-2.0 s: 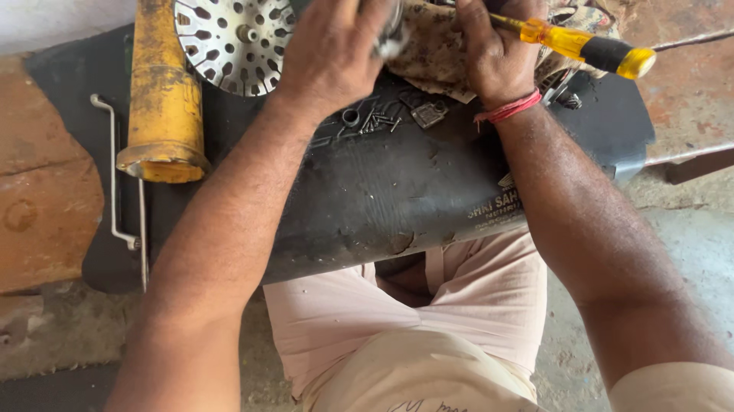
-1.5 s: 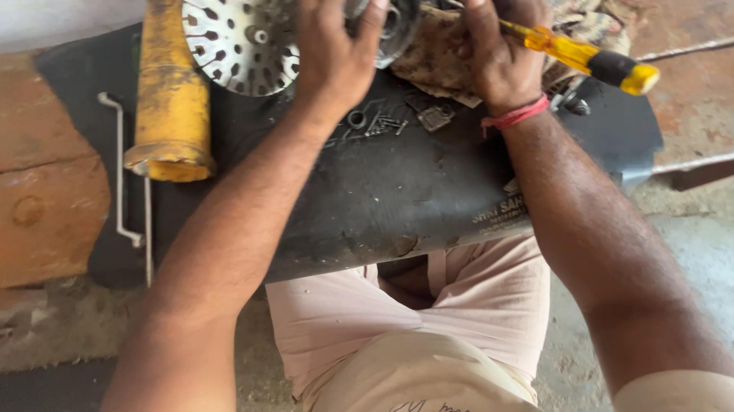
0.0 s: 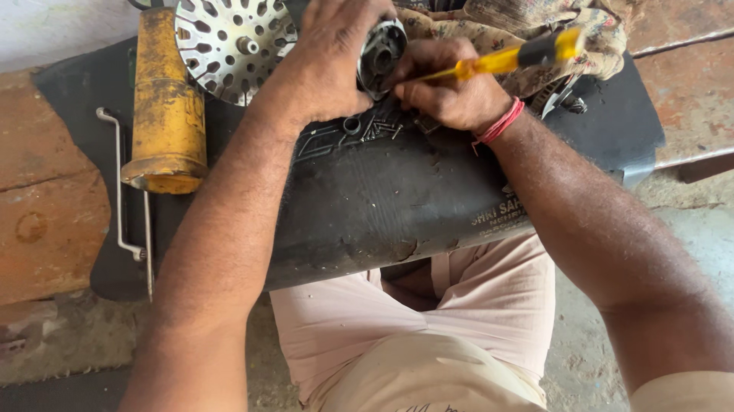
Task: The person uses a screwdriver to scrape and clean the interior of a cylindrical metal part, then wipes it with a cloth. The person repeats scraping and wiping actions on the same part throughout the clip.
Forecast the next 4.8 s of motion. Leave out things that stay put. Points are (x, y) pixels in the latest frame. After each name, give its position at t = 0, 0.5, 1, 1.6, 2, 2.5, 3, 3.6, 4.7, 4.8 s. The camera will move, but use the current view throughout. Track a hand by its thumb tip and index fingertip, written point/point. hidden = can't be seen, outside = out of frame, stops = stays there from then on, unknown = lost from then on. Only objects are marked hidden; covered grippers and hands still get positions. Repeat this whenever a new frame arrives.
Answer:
yellow-handled screwdriver: (478, 66) (490, 57) (482, 49) (490, 45) (493, 37) (493, 42) (486, 47) (489, 51) (487, 28) (483, 31)
round metal gear housing: (381, 57) (378, 42) (382, 41) (386, 41) (388, 41) (389, 40) (387, 43) (382, 26) (386, 36) (389, 39)
left hand: (369, 98)/outside (393, 90)/outside (394, 82)/outside (395, 85)/outside (396, 86)/outside (395, 86)/outside (391, 87)/outside (399, 64)/outside (393, 75)/outside (392, 78)/outside
right hand: (399, 86)/(399, 80) (407, 68)/(415, 67) (399, 62)/(405, 64) (404, 52)/(408, 59) (404, 49)/(410, 58) (405, 48)/(409, 57) (404, 55)/(413, 61) (414, 49)/(425, 43) (417, 45)/(429, 51) (416, 39)/(429, 45)

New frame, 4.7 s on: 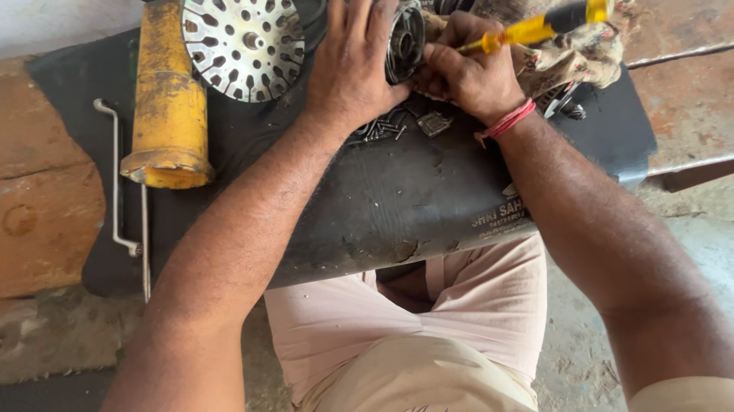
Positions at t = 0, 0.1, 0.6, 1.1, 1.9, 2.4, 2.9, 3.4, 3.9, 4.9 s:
yellow-handled screwdriver: (502, 39) (498, 42) (501, 38) (492, 44) (501, 45) (507, 47) (507, 47) (507, 49) (510, 48) (487, 70)
round metal gear housing: (403, 42) (405, 46) (403, 43) (405, 43) (403, 40) (387, 30) (388, 28) (389, 27) (401, 26) (387, 25)
left hand: (406, 82)/outside (405, 84)/outside (404, 78)/outside (407, 80)/outside (407, 72)/outside (403, 66)/outside (403, 66)/outside (403, 66)/outside (406, 66)/outside (409, 52)/outside
right hand: (433, 52)/(444, 60) (432, 47)/(445, 54) (431, 47)/(441, 54) (424, 59)/(440, 62) (425, 51)/(437, 55) (426, 48)/(438, 55) (423, 47)/(434, 51) (427, 38)/(444, 53) (425, 46)/(440, 53) (415, 40)/(424, 41)

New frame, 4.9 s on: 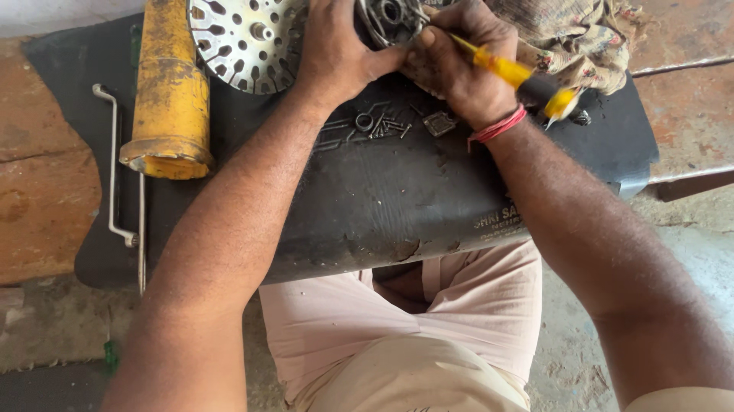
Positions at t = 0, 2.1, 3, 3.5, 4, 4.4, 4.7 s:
yellow-handled screwdriver: (490, 63) (465, 90) (472, 89) (500, 42) (500, 62) (501, 69) (505, 57)
round metal gear housing: (389, 16) (399, 28) (398, 30) (399, 42) (406, 34) (396, 37) (395, 36)
left hand: (410, 45)/outside (410, 55)/outside (405, 60)/outside (391, 81)/(388, 4) (405, 77)/outside (397, 80)/outside (395, 79)/outside
right hand: (418, 32)/(428, 32) (416, 52)/(424, 47) (411, 61)/(425, 60) (421, 56)/(428, 59) (428, 55)/(432, 46) (424, 63)/(434, 64) (424, 49)/(431, 52)

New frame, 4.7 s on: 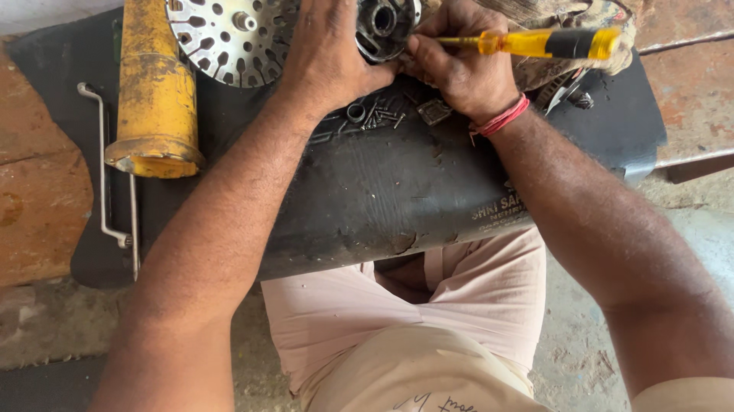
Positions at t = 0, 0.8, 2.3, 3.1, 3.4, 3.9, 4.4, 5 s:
yellow-handled screwdriver: (500, 44) (465, 77) (449, 84) (464, 71) (464, 72) (475, 55) (470, 59) (507, 52)
round metal gear housing: (385, 24) (377, 17) (377, 8) (381, 11) (383, 14) (382, 12) (383, 13) (385, 19)
right hand: (415, 38)/(423, 41) (389, 57)/(402, 54) (382, 52)/(385, 37) (385, 54)/(391, 42) (387, 58)/(392, 44) (385, 46)/(389, 36) (387, 50)/(396, 47) (435, 37)/(437, 35)

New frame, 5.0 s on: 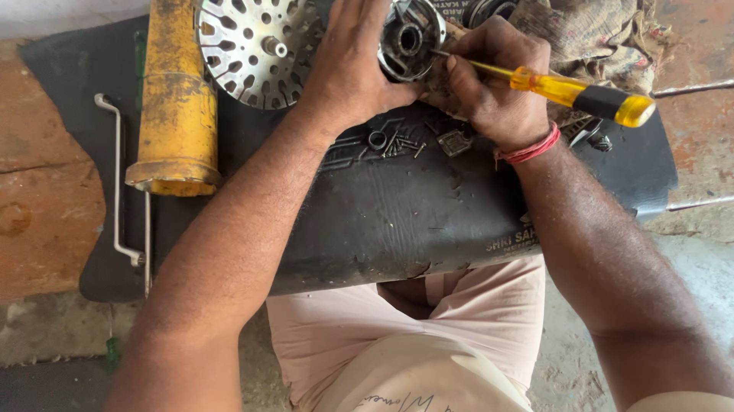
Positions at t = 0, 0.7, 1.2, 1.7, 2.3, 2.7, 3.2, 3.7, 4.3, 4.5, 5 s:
yellow-handled screwdriver: (531, 82) (481, 84) (532, 46) (503, 69) (589, 50) (571, 64) (572, 66) (544, 61) (538, 66) (587, 51) (538, 84)
round metal gear housing: (409, 40) (418, 43) (424, 43) (424, 49) (402, 30) (422, 32) (411, 22) (425, 43) (420, 46) (411, 43) (415, 46)
left hand: (417, 89)/outside (428, 92)/outside (435, 92)/outside (428, 96)/outside (391, 52)/(442, 38) (374, 49)/(446, 16) (423, 74)/outside (431, 104)/outside (422, 103)/outside (416, 94)/outside (417, 90)/(407, 2)
right hand: (459, 62)/(461, 60) (444, 59)/(455, 59) (450, 58)/(454, 62) (447, 62)/(454, 65) (521, 1)/(514, 11) (509, 19)/(507, 20) (509, 13)/(486, 23) (462, 36)/(453, 49) (473, 34)/(459, 39) (519, 8)/(480, 25) (447, 67)/(458, 67)

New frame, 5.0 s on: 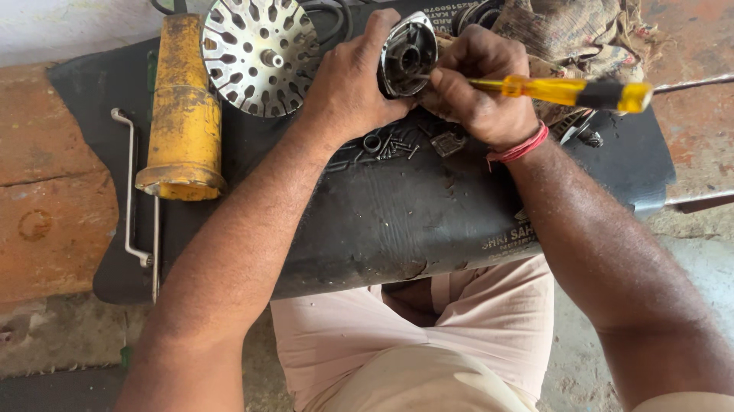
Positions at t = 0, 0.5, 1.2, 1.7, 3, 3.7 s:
yellow-handled screwdriver: (524, 87) (504, 72) (464, 119) (470, 114) (507, 71) (502, 71)
left hand: (411, 99)/(395, 16) (416, 91)/(395, 16) (417, 86)/(386, 11) (413, 84)/outside (413, 90)/(392, 2) (410, 95)/(397, 5)
right hand: (436, 74)/(446, 74) (419, 72)/(434, 80) (405, 91)/(418, 89) (407, 87)/(415, 79) (415, 71)/(419, 76) (410, 66)/(415, 66)

